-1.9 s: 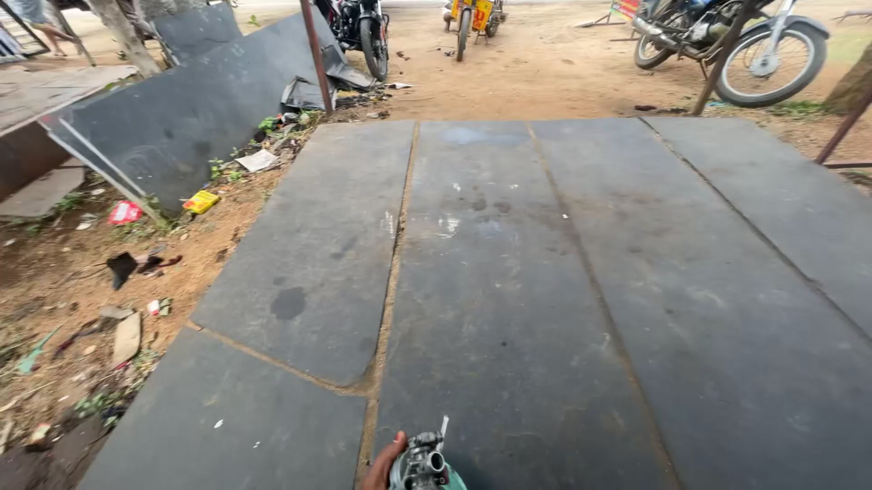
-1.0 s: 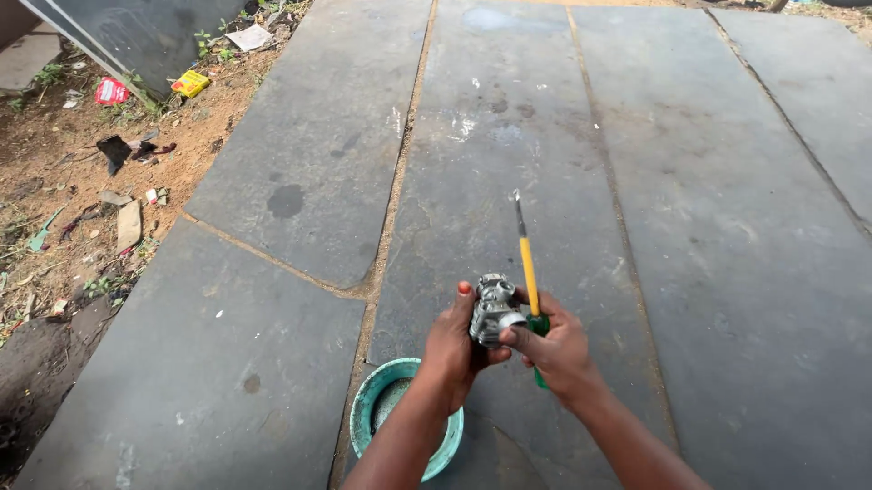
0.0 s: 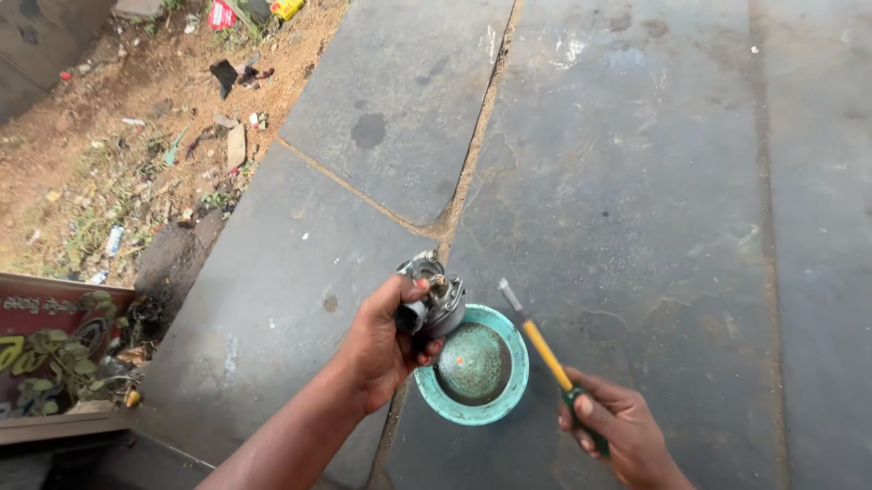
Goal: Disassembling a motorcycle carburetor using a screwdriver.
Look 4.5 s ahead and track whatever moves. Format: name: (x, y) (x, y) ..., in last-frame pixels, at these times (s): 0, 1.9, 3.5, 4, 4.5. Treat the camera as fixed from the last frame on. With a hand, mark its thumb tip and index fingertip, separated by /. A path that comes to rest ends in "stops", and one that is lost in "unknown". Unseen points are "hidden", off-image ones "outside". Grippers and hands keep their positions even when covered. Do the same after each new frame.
metal carburetor body: (425, 290) (431, 297) (498, 284) (484, 298) (480, 297)
metal carburetor float bowl: (444, 317) (446, 323) (508, 303) (499, 317) (493, 315)
yellow and green screwdriver: (553, 365) (490, 386) hidden hidden (527, 400)
left hand: (418, 284)/(439, 300) (422, 284)/(442, 303) (486, 252)/(509, 282) (471, 268)/(498, 300) (462, 271)/(495, 299)
right hand: (581, 400)/(563, 372) (514, 408)/(509, 386) unknown

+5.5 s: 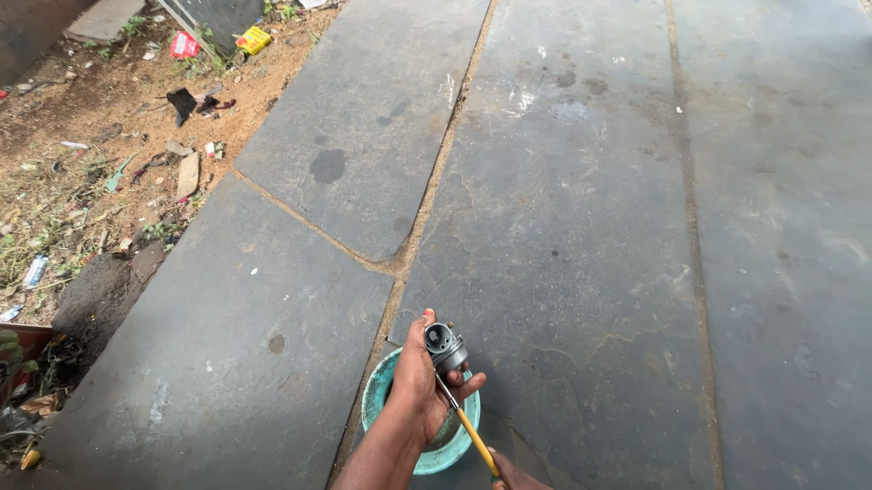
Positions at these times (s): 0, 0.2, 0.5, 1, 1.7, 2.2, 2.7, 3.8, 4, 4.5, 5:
metal carburetor body: (441, 342) (432, 339) (443, 344) (420, 375) (415, 384) (420, 380) (435, 381) (439, 373) (438, 376) (444, 380) (457, 376)
metal carburetor float bowl: (452, 359) (444, 357) (452, 362) (436, 393) (429, 401) (432, 397) (446, 396) (452, 396) hidden hidden hidden
yellow and green screwdriver: (481, 446) (479, 445) (489, 458) outside outside (468, 485) (479, 466) (466, 442) (454, 429) (466, 424) (479, 420)
left hand: (424, 317)/(451, 343) (414, 318)/(443, 344) (424, 321)/(453, 357) (409, 350)/(433, 368) (399, 360)/(420, 370) (405, 357)/(426, 372) (417, 358)/(444, 374) (432, 357)/(429, 360) (434, 363)/(409, 359) (447, 371)/(430, 362) (458, 368)/(440, 357)
right hand: (491, 478)/(488, 448) (492, 480)/(492, 443) (526, 483)/(498, 462) outside outside outside (480, 484)/(484, 480) (457, 446)/(461, 448) (454, 440)/(453, 441) (489, 427)/(489, 424) (466, 416)/(472, 414)

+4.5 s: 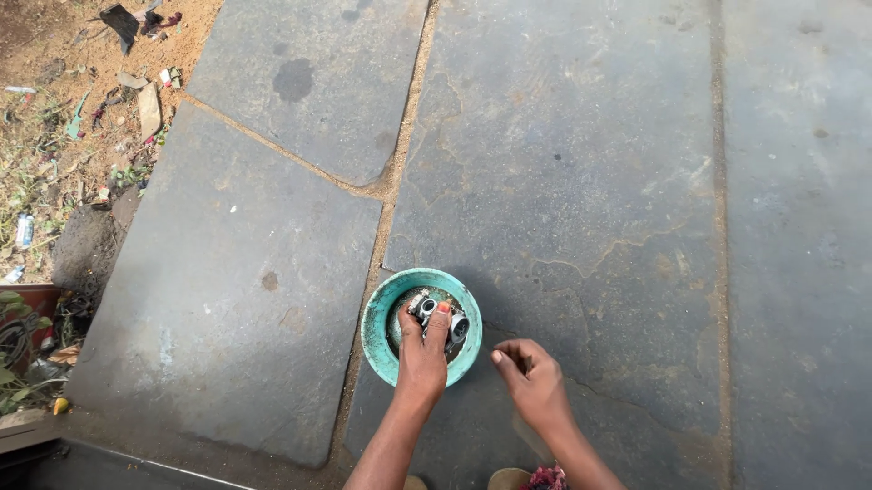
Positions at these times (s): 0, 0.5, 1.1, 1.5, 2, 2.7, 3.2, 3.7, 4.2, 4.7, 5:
metal carburetor body: (439, 316) (451, 311) (442, 296) (446, 292) (449, 291) (450, 296) (448, 298) (453, 302) (448, 300) (440, 298) (428, 295)
yellow and green screwdriver: (467, 356) (479, 352) (525, 391) (485, 375) (481, 367) (491, 392) (492, 397) (496, 405) (519, 439) (481, 362) (514, 386)
left hand: (440, 307)/(423, 297) (451, 304)/(433, 292) (437, 286)/(432, 286) (433, 274)/(441, 292) (437, 275)/(446, 286) (440, 278)/(451, 287) (441, 283)/(448, 289) (446, 285)/(452, 292) (440, 284)/(448, 294) (429, 286)/(436, 289) (428, 282)/(431, 285)
right hand: (491, 355)/(491, 352) (465, 349)/(472, 347) (516, 392)/(505, 373) (483, 386)/(474, 368) (479, 379)/(471, 361) (484, 376)/(469, 373) (465, 371)/(471, 370) (457, 365)/(472, 361) (451, 352)/(465, 348) (460, 346)/(463, 336) (527, 324)/(532, 320)

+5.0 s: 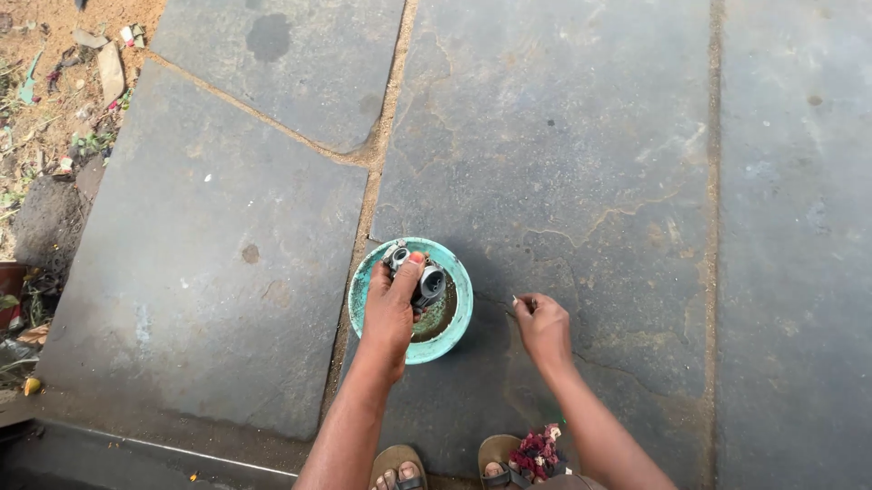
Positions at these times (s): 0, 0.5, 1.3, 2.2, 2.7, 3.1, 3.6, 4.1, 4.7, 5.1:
metal carburetor body: (414, 272) (418, 280) (403, 291) (408, 290) (414, 299) (424, 309) (425, 314) (438, 320) stops
metal carburetor float bowl: (426, 298) (425, 303) (424, 312) (430, 313) (435, 322) (441, 331) (440, 336) (452, 346) stops
yellow and green screwdriver: (502, 363) (545, 392) (479, 337) (480, 337) (491, 373) (491, 374) (488, 357) hidden hidden hidden
left hand: (414, 259)/(418, 262) (419, 282)/(421, 272) (393, 286)/(405, 284) (397, 285)/(409, 285) (404, 292)/(416, 293) (420, 299)/(422, 304) (426, 306)/(428, 306) (440, 320)/(446, 312) stops
right hand: (515, 300)/(519, 297) (541, 365)/(531, 357) (478, 348)/(470, 329) (480, 348)/(472, 328) (486, 353)/(465, 358) (480, 346)/(465, 351) (482, 368)/(500, 366) (474, 332)/(463, 327) stops

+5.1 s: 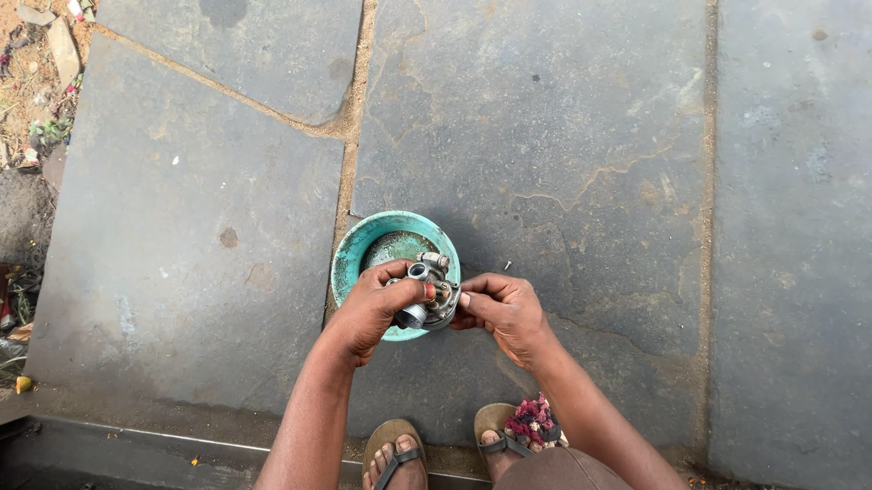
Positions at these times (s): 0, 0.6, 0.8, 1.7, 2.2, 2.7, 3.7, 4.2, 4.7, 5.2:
metal carburetor body: (426, 289) (428, 285) (429, 285) (428, 283) (421, 271) (424, 267) (333, 241) (293, 274) (351, 280) (307, 312)
metal carburetor float bowl: (441, 316) (443, 312) (443, 313) (443, 310) (444, 300) (445, 291) (428, 285) (435, 313) (458, 299) (506, 276)
left hand: (428, 290)/(435, 282) (431, 289)/(437, 278) (431, 291)/(435, 279) (432, 288)/(433, 276) (426, 278)/(427, 267) (435, 272)/(433, 263) (312, 232)/(318, 224) (256, 274)/(279, 271) (311, 285)/(341, 272) (266, 284)/(309, 264)
right hand: (465, 297)/(457, 291) (466, 294)/(458, 291) (466, 294)/(456, 288) (464, 292)/(455, 283) (523, 271)/(525, 258) (425, 313)/(435, 271) (424, 323)/(419, 265) (429, 355)/(425, 260) (454, 322)/(459, 244) (512, 289)/(500, 232)

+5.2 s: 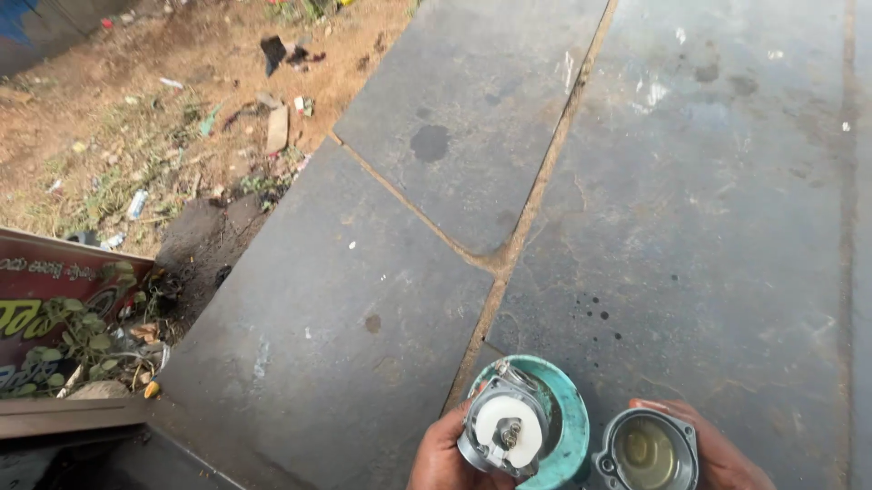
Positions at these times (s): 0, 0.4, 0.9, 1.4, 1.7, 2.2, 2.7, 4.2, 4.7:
metal carburetor body: (504, 427) (508, 416) (509, 413) (513, 413) (515, 410) (507, 415) (505, 414) (501, 408) (502, 407)
metal carburetor float bowl: (650, 452) (650, 455) (671, 448) (662, 454) (654, 450) (622, 446) (620, 454) (634, 463) (637, 462)
right hand: (657, 468)/(648, 407) (660, 473)/(654, 406) (716, 470)/(676, 400) (672, 474)/(662, 405) (638, 485)/(660, 402) (612, 483)/(638, 391) (610, 488)/(636, 399) outside/(656, 409) outside/(657, 406)

